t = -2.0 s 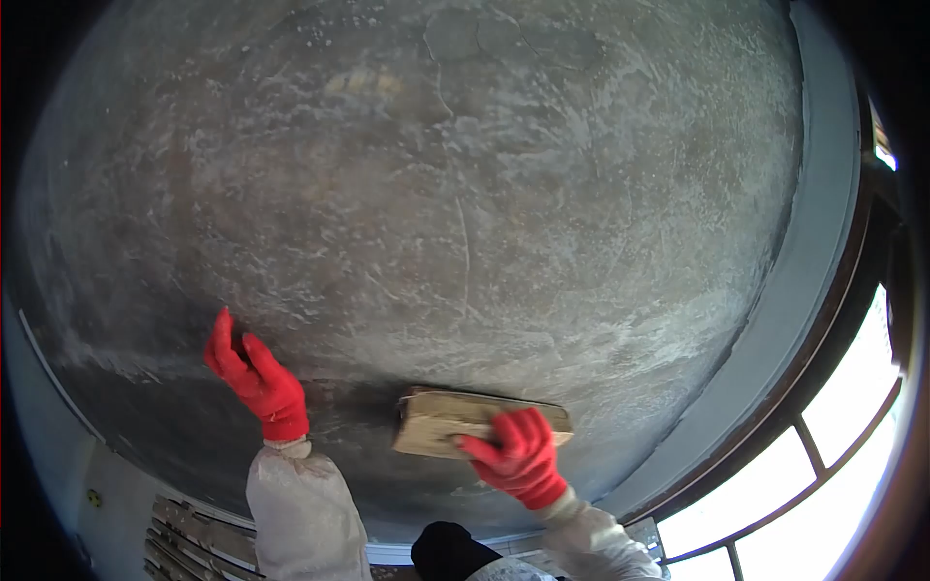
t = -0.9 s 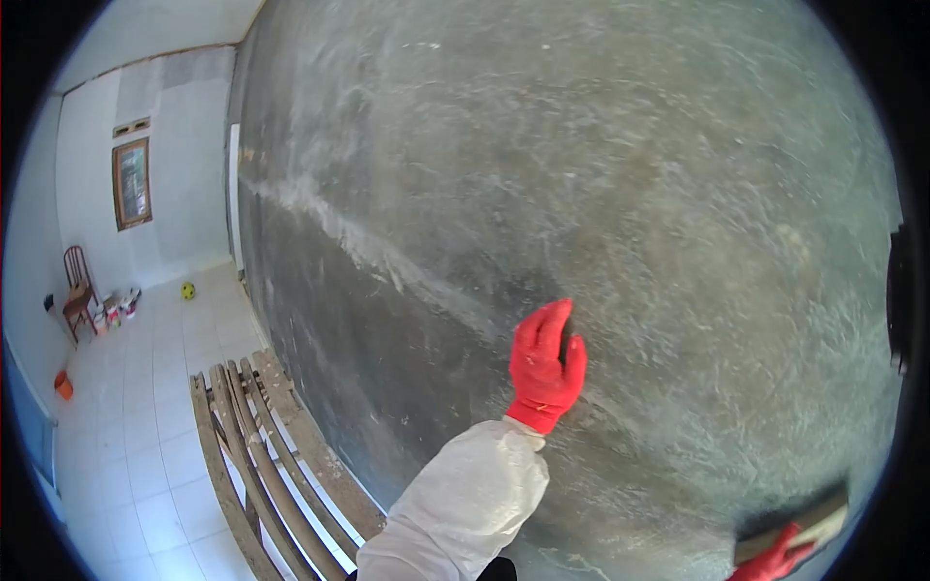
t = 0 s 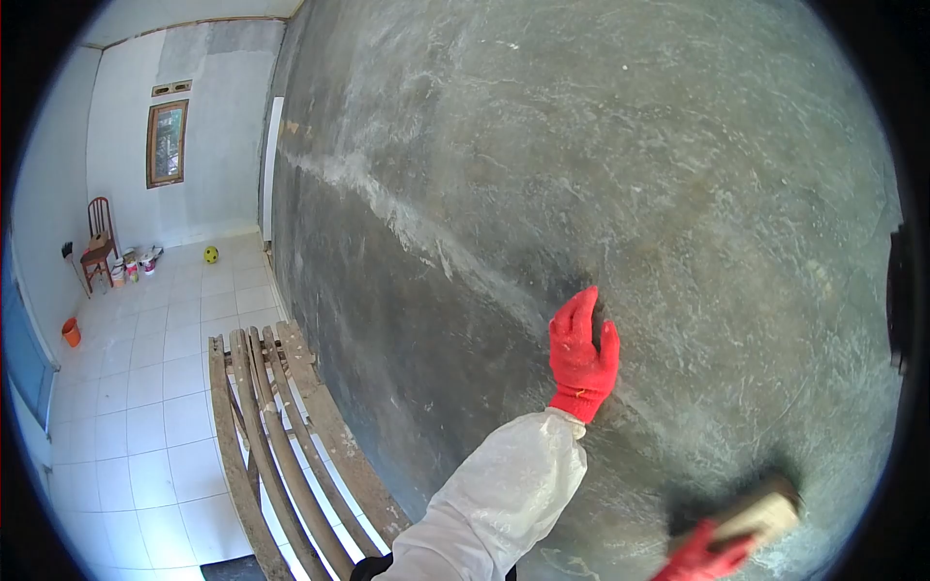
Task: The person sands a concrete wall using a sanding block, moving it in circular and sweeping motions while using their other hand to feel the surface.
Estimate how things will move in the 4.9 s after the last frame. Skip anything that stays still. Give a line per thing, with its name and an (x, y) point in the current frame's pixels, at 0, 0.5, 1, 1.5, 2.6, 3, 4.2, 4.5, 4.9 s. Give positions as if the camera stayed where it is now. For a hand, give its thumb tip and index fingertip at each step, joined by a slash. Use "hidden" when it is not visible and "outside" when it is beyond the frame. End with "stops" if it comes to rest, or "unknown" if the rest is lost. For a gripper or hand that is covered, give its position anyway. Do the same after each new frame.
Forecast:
wooden sanding block: (738, 523) (780, 557) (730, 526) (713, 539) hidden hidden (774, 467) hidden (754, 505)
left hand: (605, 320)/(590, 284) (606, 326)/(593, 290) (601, 326)/(592, 294) (606, 331)/(596, 296) (607, 334)/(593, 298) stops
right hand: (707, 526)/(754, 532) (785, 549)/(793, 569) (698, 544)/(743, 537) (698, 549)/(734, 537) unknown

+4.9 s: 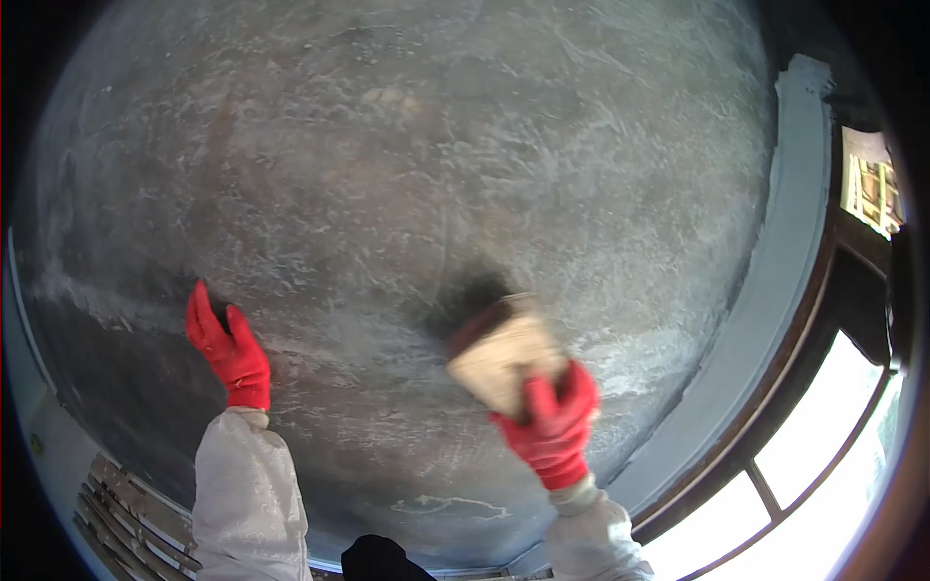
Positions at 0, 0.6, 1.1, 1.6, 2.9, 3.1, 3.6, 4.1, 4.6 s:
wooden sanding block: (511, 363) (457, 415) (606, 391) (637, 399) (619, 406) (654, 417) (647, 416) (631, 378) (600, 382)
right hand: (497, 409)/(529, 364) (466, 440)/(466, 409) (582, 399)/(637, 386) (628, 395)/(670, 394) (596, 421)/(647, 407) (652, 407)/(680, 408) (646, 400)/(671, 406) (612, 388)/(659, 367) (585, 381)/(641, 373)

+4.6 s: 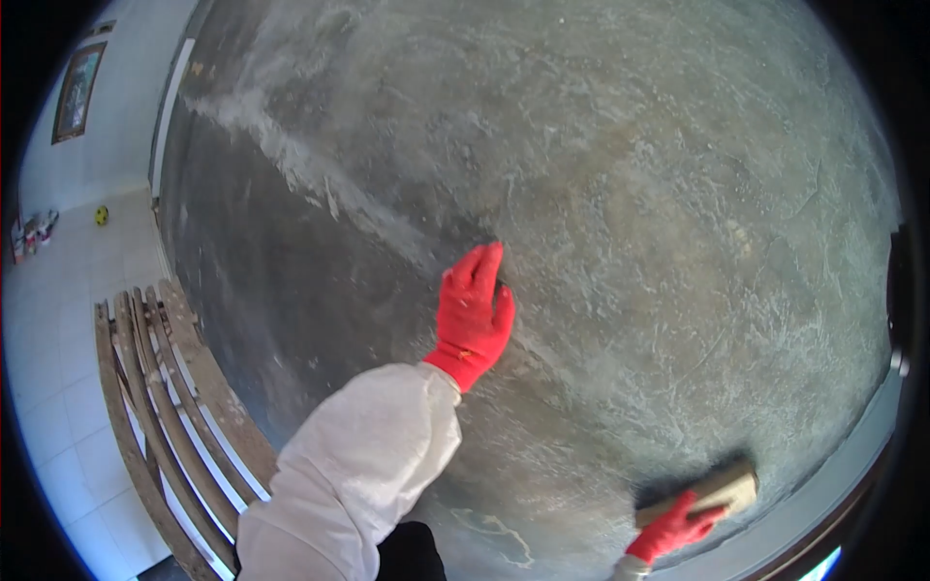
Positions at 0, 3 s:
wooden sanding block: (699, 498) (399, 258)
left hand: (504, 287)/(499, 241) (460, 295)/(411, 253)
right hand: (692, 492)/(726, 506) (674, 467)/(709, 467)

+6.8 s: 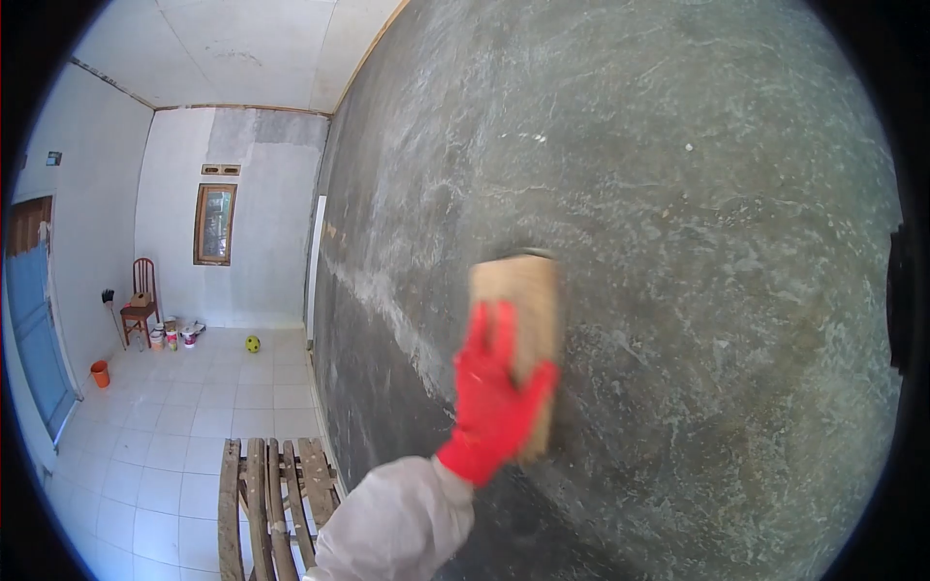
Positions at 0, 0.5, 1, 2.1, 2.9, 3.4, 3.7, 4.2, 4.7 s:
wooden sanding block: hidden hidden (478, 363) (655, 531) outside hidden hidden hidden hidden

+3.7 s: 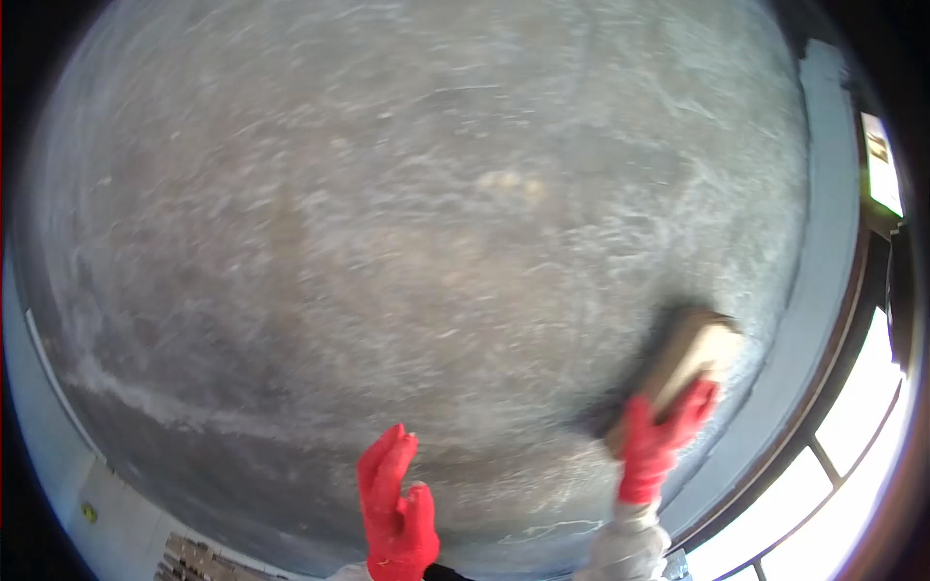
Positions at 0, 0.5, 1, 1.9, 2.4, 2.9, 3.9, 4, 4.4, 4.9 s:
wooden sanding block: (673, 378) (739, 379) (658, 415) (706, 409) (778, 311) (745, 397) (777, 325) (738, 402) (764, 344) (679, 463)
left hand: (412, 483)/(406, 433) (396, 436)/(363, 403) (394, 431)/(360, 399) (405, 433)/(369, 406) (392, 435)/(364, 404) (413, 433)/(386, 405) (396, 434)/(374, 400) stops
right hand: (639, 398)/(706, 371) (728, 381)/(766, 368) (641, 446)/(663, 417) (692, 419)/(734, 402) (770, 322)/(799, 299) (724, 413)/(761, 387) (759, 335)/(795, 310) (712, 416)/(753, 396) (747, 349)/(786, 320) (653, 474)/(697, 451)

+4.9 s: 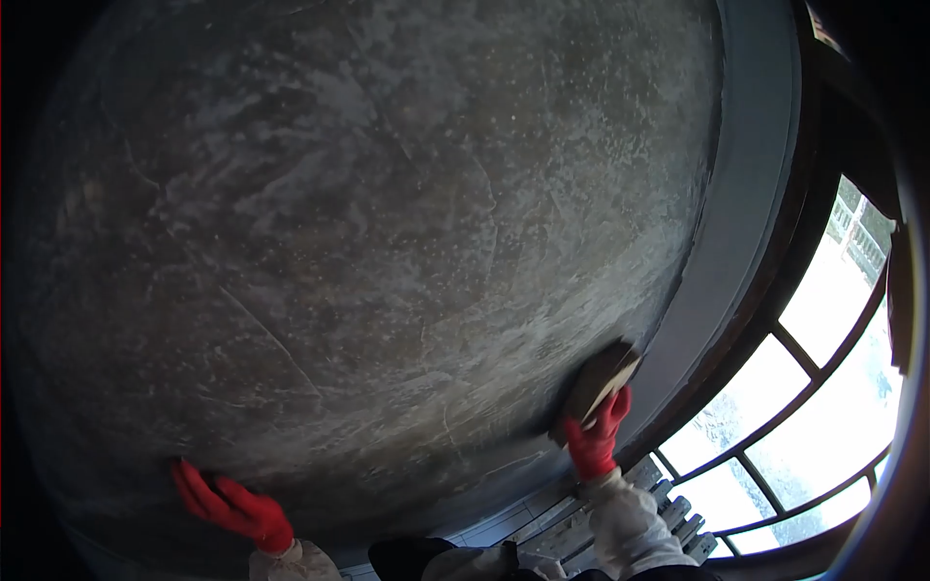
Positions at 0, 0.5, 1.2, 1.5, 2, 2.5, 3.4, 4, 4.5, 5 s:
wooden sanding block: (596, 391) (646, 306) (616, 322) (567, 386) (528, 438) (519, 387) (483, 451) (483, 462) (365, 413) (381, 396)
left hand: (214, 478)/(181, 453) (216, 480)/(183, 454) (218, 477)/(185, 453) (221, 478)/(189, 453) (223, 484)/(188, 454) (232, 507)/(197, 476) (331, 492)/(253, 468) (325, 488)/(260, 470) (315, 489)/(258, 465) (297, 507)/(237, 481)
right hand: (566, 408)/(615, 375) (618, 321)/(677, 285) (587, 342)/(647, 300) (538, 395)/(597, 365) (506, 456)/(539, 438) (481, 408)/(540, 379) (461, 478)/(482, 469) (469, 485)/(501, 445) (360, 445)/(362, 423) (391, 395)/(378, 369)

